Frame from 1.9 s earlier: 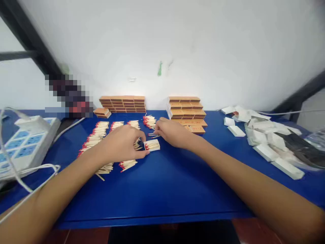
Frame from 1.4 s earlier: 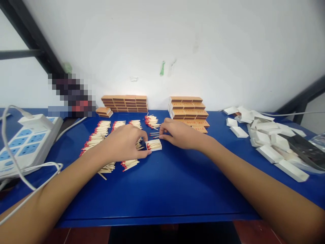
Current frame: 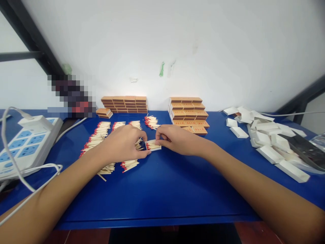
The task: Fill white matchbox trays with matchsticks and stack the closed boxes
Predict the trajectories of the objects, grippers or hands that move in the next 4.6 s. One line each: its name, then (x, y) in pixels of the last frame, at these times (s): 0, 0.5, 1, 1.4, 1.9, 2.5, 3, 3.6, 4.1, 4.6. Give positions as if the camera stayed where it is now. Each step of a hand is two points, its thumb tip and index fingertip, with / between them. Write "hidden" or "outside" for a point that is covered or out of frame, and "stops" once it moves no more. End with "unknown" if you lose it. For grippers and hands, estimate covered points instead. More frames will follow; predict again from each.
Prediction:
few red-tipped matchsticks: hidden hidden (154, 130) (155, 132) (154, 142) hidden hidden hidden hidden hidden
red-tipped matchstick: hidden hidden hidden hidden (154, 132) (153, 132) (158, 137) (152, 141) hidden hidden
right hand: (158, 141)/(160, 143) (158, 143)/(160, 144) (158, 130)/(159, 131) (160, 132)/(163, 135) (159, 142)/(162, 145) (157, 132)/(160, 132) (163, 135)/(166, 138) (153, 140)/(155, 141) (160, 129)/(156, 129) (162, 131)/(163, 135)

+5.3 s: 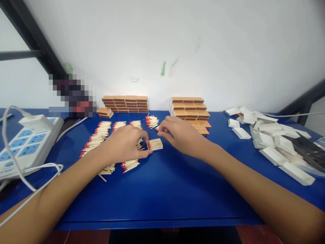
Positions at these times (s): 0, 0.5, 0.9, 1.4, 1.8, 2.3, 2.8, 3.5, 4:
few red-tipped matchsticks: (157, 128) (158, 128) (160, 130) (158, 137) (154, 143) hidden hidden hidden hidden
right hand: (161, 132)/(161, 135) (162, 130)/(163, 130) (163, 128)/(164, 130) (163, 135)/(165, 139) (160, 143)/(160, 147) (159, 142)/(159, 145) (153, 148)/(156, 152) (155, 145)/(156, 147) (160, 152)/(158, 143)

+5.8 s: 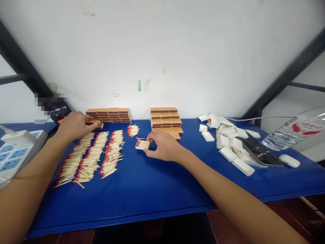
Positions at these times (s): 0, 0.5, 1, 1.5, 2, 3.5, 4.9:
white matchbox tray: (143, 144) (145, 135) (143, 139) (141, 134) hidden hidden hidden
orange matchbox sleeve: (94, 122) (129, 135) (129, 136) (136, 135) (140, 134) (158, 129) (158, 129)
left hand: (103, 123)/(94, 123) (137, 144)/(131, 132) (137, 146)/(131, 134) (143, 146)/(139, 130) (142, 144)/(141, 129) (156, 133)/(149, 137) (151, 137)/(140, 134)
right hand: (146, 151)/(148, 145) (146, 141)/(150, 137) (145, 146)/(146, 140) (141, 138)/(141, 130) (140, 140)/(141, 132) (176, 142)/(180, 136) (204, 136)/(212, 134)

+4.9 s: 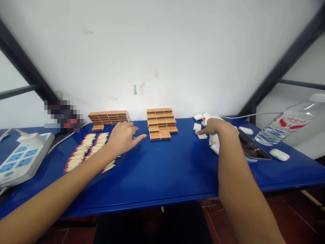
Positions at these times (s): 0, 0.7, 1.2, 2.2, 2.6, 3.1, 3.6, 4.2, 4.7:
white matchbox tray: (202, 136) (125, 150) (120, 148) (117, 147) stops
few red-tipped matchsticks: hidden hidden hidden (132, 137) (133, 140) (130, 148) hidden hidden hidden
left hand: (145, 136)/(137, 134) (133, 161)/(134, 150) (129, 157)/(128, 152) (128, 155)/(125, 151) stops
right hand: (197, 134)/(204, 132) (133, 156)/(135, 148) (137, 138)/(140, 139) (135, 137)/(137, 138) (137, 139)/(139, 141) (136, 145)/(137, 146) (132, 142)/(134, 144) (132, 143)/(133, 145) (136, 137)/(140, 139)

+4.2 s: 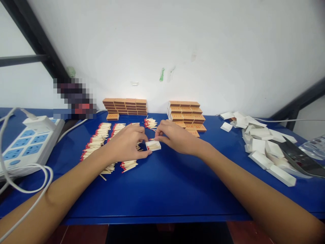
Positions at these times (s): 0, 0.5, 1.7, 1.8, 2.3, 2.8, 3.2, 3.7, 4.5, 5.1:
few red-tipped matchsticks: hidden (153, 131) (153, 131) (154, 132) (150, 144) hidden hidden hidden hidden hidden
few red-tipped matchsticks: hidden hidden hidden hidden hidden (151, 129) (154, 133) (156, 135) (153, 145) hidden
right hand: (155, 138)/(157, 140) (157, 131)/(161, 133) (156, 129)/(158, 132) (157, 130)/(159, 132) (155, 142)/(155, 146) (152, 129)/(153, 129) (155, 133)/(157, 132) (157, 135)/(161, 137) (155, 143)/(156, 145) (161, 144)/(164, 147)

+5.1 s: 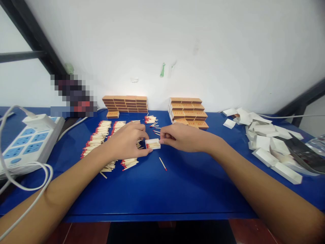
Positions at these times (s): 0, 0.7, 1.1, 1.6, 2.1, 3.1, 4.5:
right hand: (162, 141)/(165, 145) (158, 141)/(158, 143) (162, 134)/(165, 136) (159, 132)/(161, 133) (161, 128)/(163, 129) (158, 126)/(156, 126) (156, 125)/(155, 126)

